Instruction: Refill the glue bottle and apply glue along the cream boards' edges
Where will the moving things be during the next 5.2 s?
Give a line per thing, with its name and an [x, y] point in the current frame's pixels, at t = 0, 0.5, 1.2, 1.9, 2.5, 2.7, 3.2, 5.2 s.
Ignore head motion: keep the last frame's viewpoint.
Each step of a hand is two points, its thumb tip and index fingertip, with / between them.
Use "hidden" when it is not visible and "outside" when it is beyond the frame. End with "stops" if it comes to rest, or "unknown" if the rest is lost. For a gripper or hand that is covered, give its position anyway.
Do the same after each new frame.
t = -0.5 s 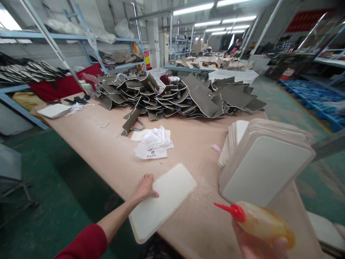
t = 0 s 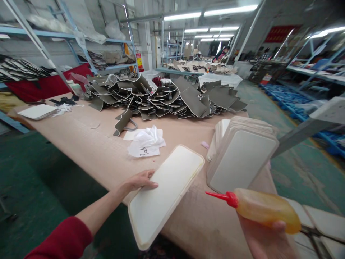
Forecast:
cream rounded board: [165, 194] [199, 216] [241, 250] [209, 206] [211, 217] [216, 231] [222, 240] [219, 218]
glue bottle with red nozzle: [261, 209] outside hidden outside outside outside outside hidden
left hand: [158, 188]/[162, 180] [196, 202]/[191, 191] [229, 237]/[226, 211] [199, 188]/[205, 181] [200, 198]/[206, 187] [204, 206]/[210, 194] [211, 215]/[214, 199] [206, 197]/[206, 188]
right hand: [283, 214]/[272, 195] outside unknown

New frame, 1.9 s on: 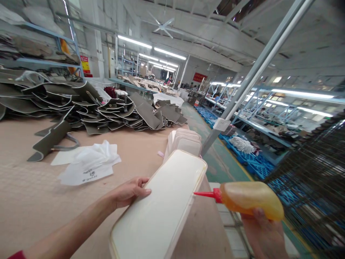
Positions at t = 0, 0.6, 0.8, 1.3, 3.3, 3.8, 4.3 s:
cream rounded board: [162, 209] [164, 217] [168, 227] [172, 233] [170, 216] [173, 214] [183, 214]
glue bottle with red nozzle: [247, 199] [251, 201] [258, 209] [261, 215] hidden [248, 201] [277, 216]
left hand: [153, 195]/[159, 187] [153, 204]/[160, 193] [157, 210]/[162, 197] [162, 215]/[165, 201] [159, 202]/[160, 194] [166, 201]/[165, 188] [175, 204]/[174, 188]
right hand: [255, 205]/[257, 193] [257, 210]/[257, 196] [264, 217]/[263, 201] [269, 225]/[269, 206] unknown

